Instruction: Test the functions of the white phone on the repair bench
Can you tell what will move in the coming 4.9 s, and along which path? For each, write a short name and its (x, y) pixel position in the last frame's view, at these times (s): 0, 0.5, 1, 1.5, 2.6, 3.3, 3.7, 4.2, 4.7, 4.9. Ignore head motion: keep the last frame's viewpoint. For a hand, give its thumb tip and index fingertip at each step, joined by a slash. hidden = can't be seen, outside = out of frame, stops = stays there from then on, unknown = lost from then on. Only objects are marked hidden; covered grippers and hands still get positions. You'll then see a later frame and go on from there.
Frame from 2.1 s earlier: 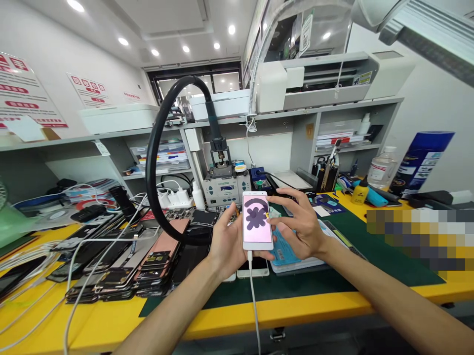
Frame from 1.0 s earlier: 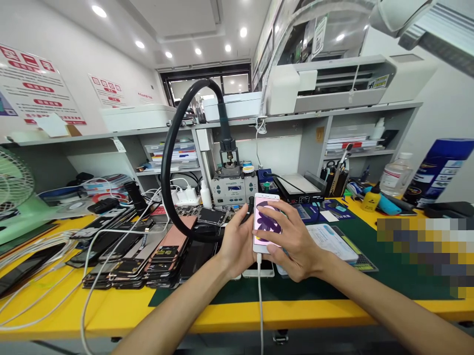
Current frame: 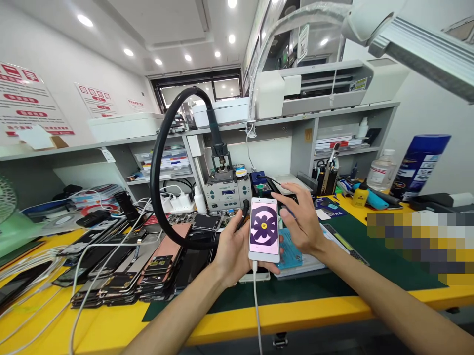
white smartphone: (264, 230) (249, 215) (253, 213) (260, 209) (262, 214) (266, 220) (268, 222) (266, 221) (261, 218) (261, 219)
left hand: (244, 211)/(271, 212) (228, 206)/(254, 202) (243, 202)/(265, 206) (249, 200)/(269, 207) (248, 204)/(273, 208) (253, 207)/(277, 212) (255, 209)/(280, 213) (252, 208)/(279, 213) (248, 206)/(274, 211) (249, 207)/(272, 212)
right hand: (285, 211)/(272, 195) (292, 203)/(283, 196) (290, 206)/(280, 203) (278, 219)/(266, 208) (284, 225)/(270, 220) (279, 220)/(266, 210) (284, 217)/(271, 206) (284, 218)/(270, 208) (284, 219)/(270, 218) (281, 224)/(267, 223)

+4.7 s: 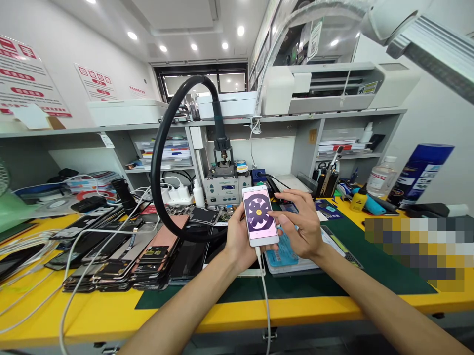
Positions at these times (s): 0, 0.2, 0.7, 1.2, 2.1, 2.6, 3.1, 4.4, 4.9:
white smartphone: (260, 215) (260, 215) (260, 215) (255, 212) (270, 220) (257, 213) (249, 209) (253, 210) (254, 212)
left hand: (248, 202)/(274, 209) (249, 203)/(272, 209) (247, 203)/(272, 209) (244, 200)/(268, 207) (259, 205)/(282, 212) (245, 200)/(269, 205) (240, 198)/(261, 205) (242, 199)/(265, 206) (242, 200)/(266, 205)
right hand: (284, 218)/(270, 215) (281, 222)/(267, 220) (281, 228)/(266, 227) (283, 225)/(269, 225) (281, 218)/(271, 198) (286, 208)/(278, 196) (281, 217)/(268, 214) (274, 227)/(260, 221) (274, 226)/(261, 220)

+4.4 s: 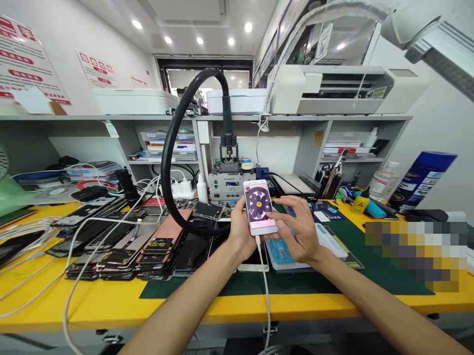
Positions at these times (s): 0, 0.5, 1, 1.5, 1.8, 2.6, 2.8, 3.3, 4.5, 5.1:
right hand: (282, 224)/(268, 217) (282, 223)/(269, 217) (289, 217)/(276, 209) (284, 222)/(270, 218) (288, 217)/(272, 213) (282, 219)/(267, 214) (282, 221)/(267, 216) (286, 215)/(271, 209) (281, 198)/(271, 208) (275, 201)/(264, 207)

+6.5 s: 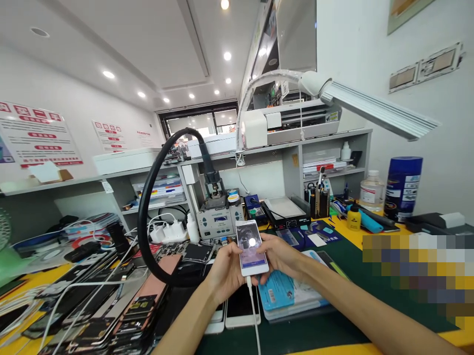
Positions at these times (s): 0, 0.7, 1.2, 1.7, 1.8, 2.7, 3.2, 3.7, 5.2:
right hand: (256, 253)/(247, 243) (258, 235)/(246, 248) (255, 238)/(244, 249) (256, 238)/(244, 246) (255, 239)/(244, 246) (255, 242)/(245, 247) stops

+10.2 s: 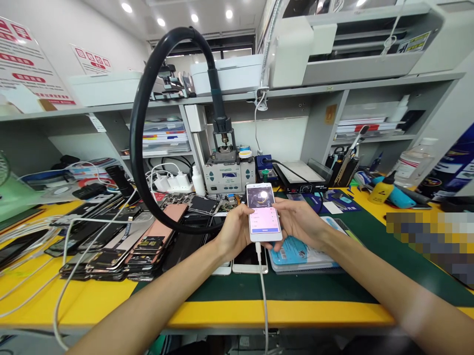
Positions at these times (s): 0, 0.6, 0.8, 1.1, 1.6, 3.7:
right hand: (271, 204)/(257, 202) (271, 204)/(256, 202) (271, 204)/(256, 203) (270, 205)/(256, 202) (270, 205)/(258, 202) (287, 183)/(277, 190)

